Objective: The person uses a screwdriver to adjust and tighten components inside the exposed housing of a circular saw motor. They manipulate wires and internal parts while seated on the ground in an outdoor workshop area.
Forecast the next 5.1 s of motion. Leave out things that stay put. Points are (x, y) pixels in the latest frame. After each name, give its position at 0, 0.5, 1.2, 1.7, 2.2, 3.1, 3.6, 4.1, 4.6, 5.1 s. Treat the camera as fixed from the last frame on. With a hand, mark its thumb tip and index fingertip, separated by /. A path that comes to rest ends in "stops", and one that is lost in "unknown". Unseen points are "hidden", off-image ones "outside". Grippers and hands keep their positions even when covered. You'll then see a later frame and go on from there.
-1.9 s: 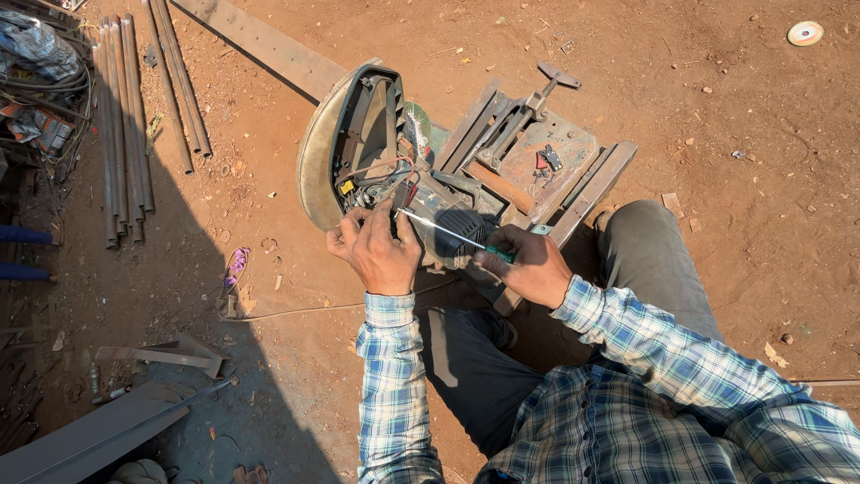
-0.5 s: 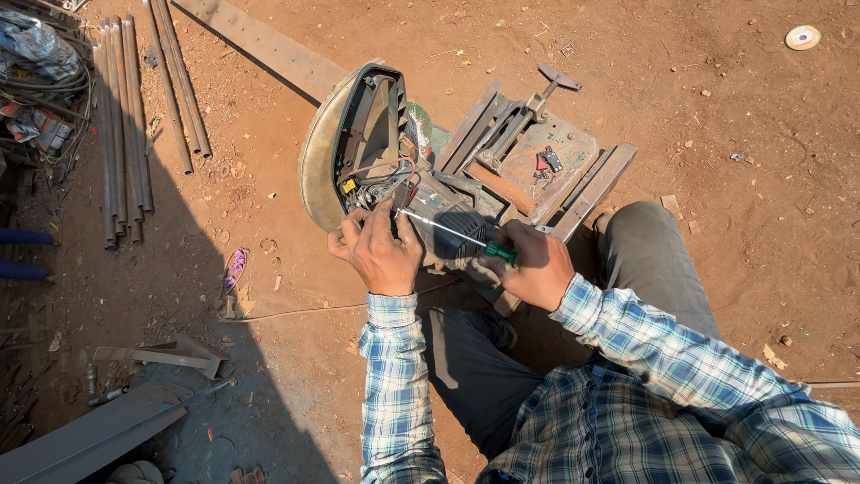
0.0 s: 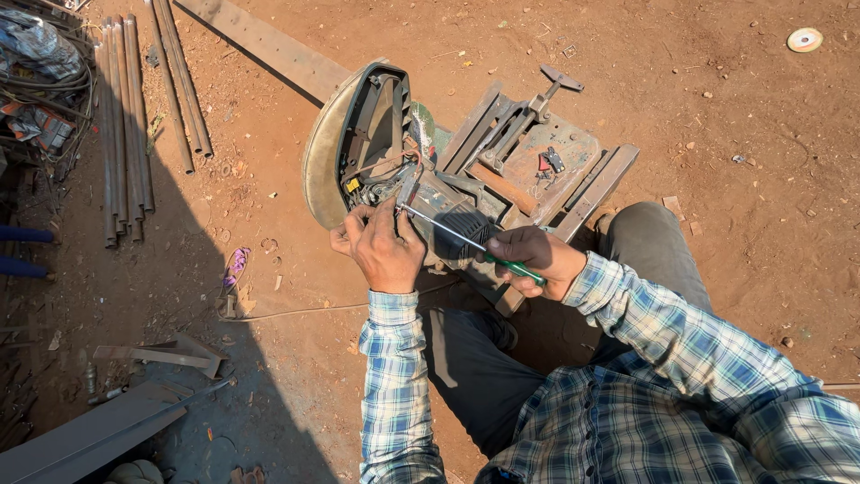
green-handled screwdriver: (473, 245) (470, 242) (465, 240) (457, 234) (586, 240) (606, 252) (636, 257) (646, 245) (618, 195) (546, 163)
black switch with red trigger: (408, 187) (406, 197) (407, 196) (402, 194) (379, 181) stops
left hand: (401, 213)/(392, 199) (407, 218)/(393, 196) (400, 215)/(394, 192) (397, 212)/(390, 190) (353, 267)/(312, 251) (425, 343)/(423, 335) (436, 330)/(436, 326) (442, 322)/(437, 316) stops
right hand: (494, 246)/(487, 265) (494, 266)/(485, 242) (492, 265)/(485, 240) (493, 255)/(485, 233) (600, 273)/(602, 263) (599, 277)/(601, 282) (646, 281)/(635, 280) (669, 274)/(654, 264) (634, 240)/(641, 221) (562, 184)/(565, 170)

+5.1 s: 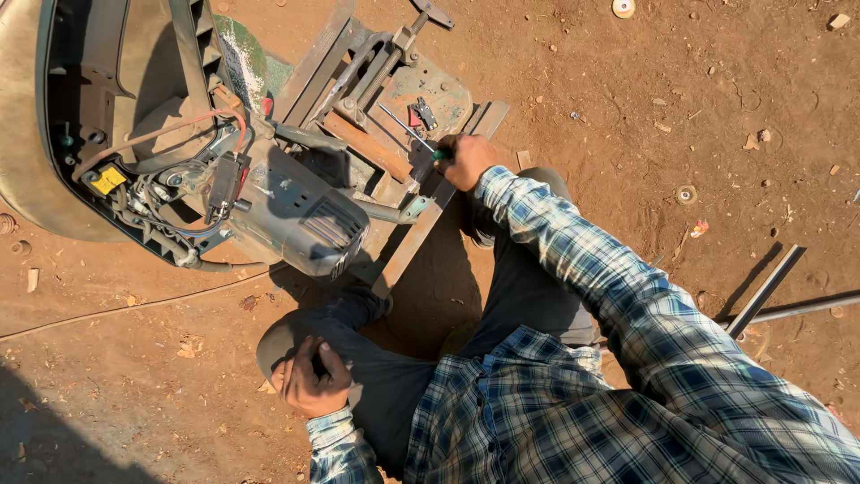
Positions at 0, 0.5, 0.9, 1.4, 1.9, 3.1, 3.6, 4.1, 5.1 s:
green-handled screwdriver: (419, 140) (400, 152) (401, 153) (403, 165) hidden hidden hidden hidden (427, 160)
black switch with red trigger: (227, 181) (227, 181) (227, 181) (227, 181) (227, 181) (213, 134) (200, 139) (198, 117) (170, 113)
left hand: (318, 342)/(313, 337) (321, 338)/(314, 334) (323, 339)/(313, 335) (318, 356)/(320, 340) (230, 327)/(213, 315) (147, 220)/(87, 177) (140, 141)/(119, 132) (154, 204)/(85, 131) (164, 157)/(124, 128)
right hand: (439, 165)/(439, 148) (424, 177)/(421, 161) (424, 182)/(429, 163) (433, 175)/(433, 158) (322, 165)/(316, 142) (231, 135)/(197, 100) (234, 132)/(198, 100) (216, 118)/(193, 75) (204, 126)/(189, 97)

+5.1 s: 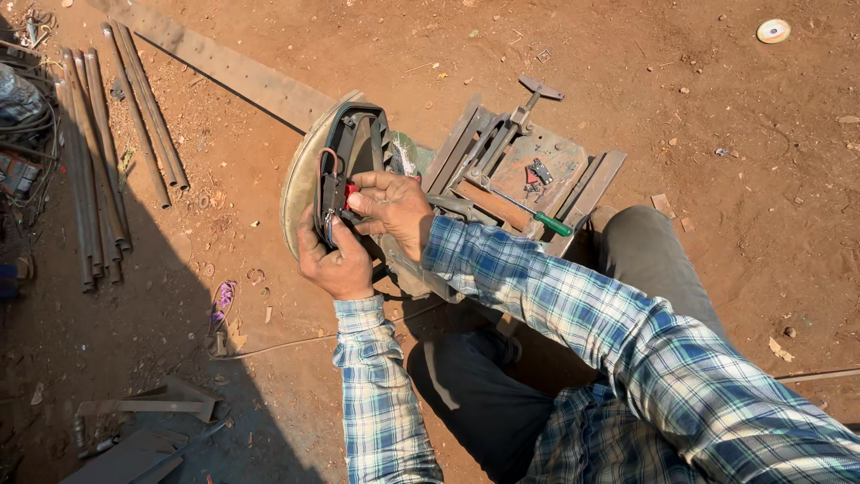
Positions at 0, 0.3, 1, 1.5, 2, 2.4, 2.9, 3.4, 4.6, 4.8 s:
left hand: (332, 218)/(315, 204) (332, 225)/(314, 214) (322, 243)/(293, 222) (306, 211)/(298, 198) (310, 202)/(300, 198) (312, 206)/(284, 186) (315, 224)/(292, 209) (332, 236)/(311, 226) (338, 231)/(332, 231) (341, 233)/(331, 230)

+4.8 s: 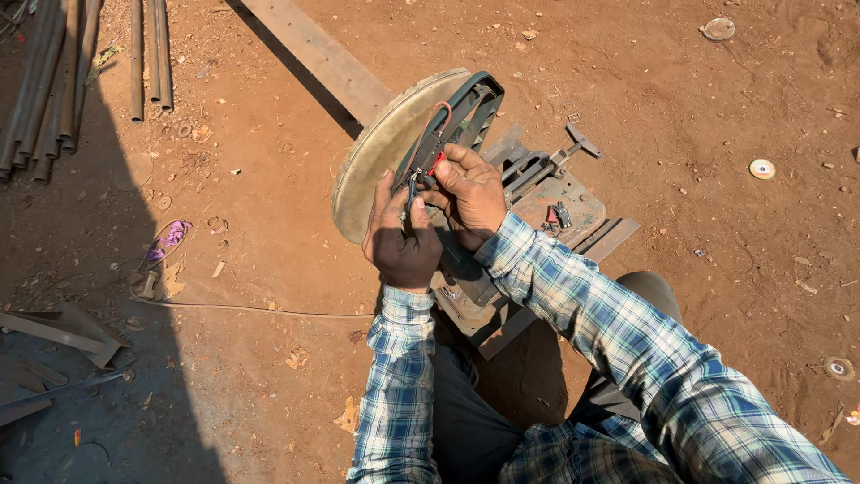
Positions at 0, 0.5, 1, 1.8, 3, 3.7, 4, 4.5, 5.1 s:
green-handled screwdriver: (554, 239) (554, 239) (554, 239) (554, 239) (554, 239) (554, 239) (530, 245) (580, 226) (570, 278)
left hand: (415, 198)/(406, 191) (414, 201)/(406, 191) (407, 197)/(402, 187) (395, 193)/(393, 186) (411, 194)/(404, 185) (400, 192)/(397, 185) (401, 197)/(394, 193) (403, 188)/(397, 185) (402, 189)/(396, 179)
right hand: (442, 161)/(435, 149) (443, 161)/(431, 148) (444, 164)/(433, 152) (444, 164)/(439, 151) (426, 182)/(434, 142) (584, 227)/(585, 230) (543, 274)/(548, 259) (582, 255)/(584, 253) (576, 292)/(570, 272)

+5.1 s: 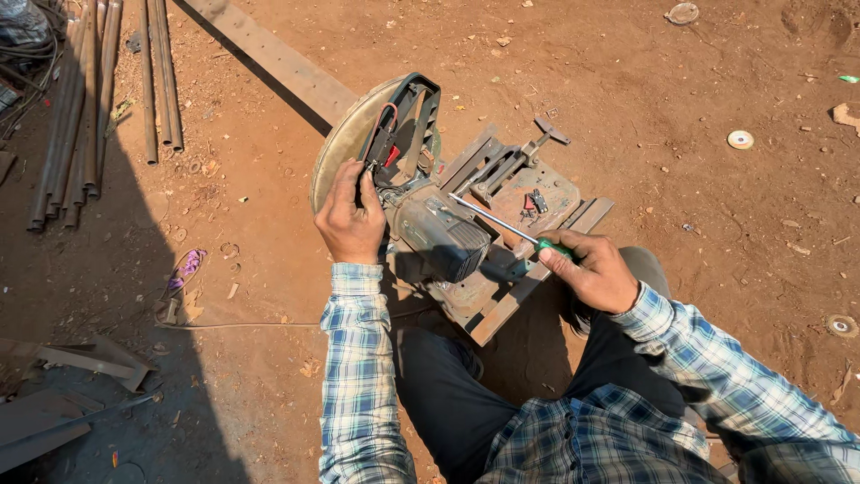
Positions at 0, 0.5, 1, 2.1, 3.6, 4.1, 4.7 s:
green-handled screwdriver: (519, 233) (448, 207) (448, 206) (448, 208) (440, 209) (436, 195) (447, 194)
left hand: (365, 175)/(357, 166) (368, 178)/(365, 161) (370, 179)/(368, 162) stops
right hand: (542, 255)/(538, 239) (470, 225)/(470, 208) (472, 226)/(473, 209) (473, 227)/(476, 213) (464, 221)/(452, 236) (472, 232)/(464, 199) (476, 210)/(497, 195)

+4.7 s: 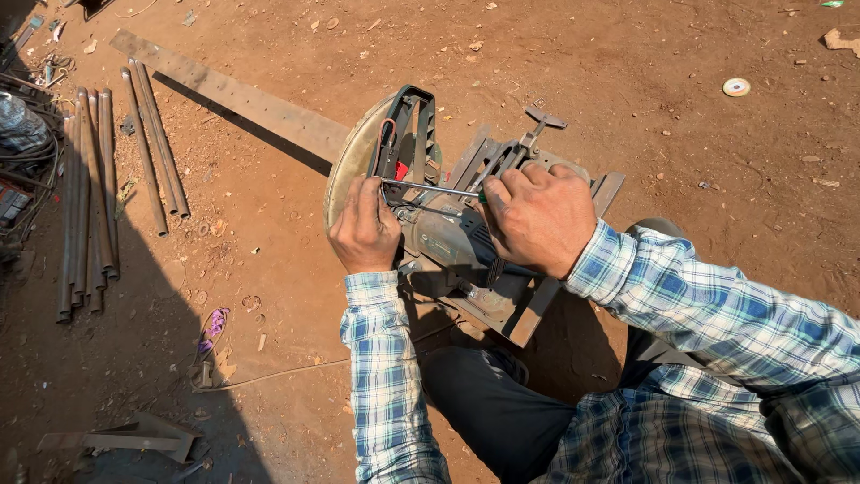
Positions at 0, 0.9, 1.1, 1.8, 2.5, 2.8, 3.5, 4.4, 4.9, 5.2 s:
green-handled screwdriver: (454, 192) (500, 187) (599, 203) (584, 164) (509, 195) (497, 201) (508, 215) (511, 212) (562, 297) (575, 334)
left hand: (374, 191)/(372, 178) (387, 210)/(366, 192) (378, 254)/(346, 237) (453, 344)/(445, 334) (458, 334)/(444, 328) (453, 339)/(444, 334) (467, 362)/(453, 351) (465, 366)/(455, 358) (509, 340)/(511, 337) (546, 352)/(559, 352)
right hand: (483, 206)/(500, 186) (518, 220)/(521, 215) (611, 227)/(602, 224) (570, 185)/(573, 190) (521, 203)/(528, 200) (504, 206)/(514, 200) (519, 223)/(526, 220) (521, 224)/(528, 218) (553, 318)/(545, 316) (568, 357)/(557, 355)

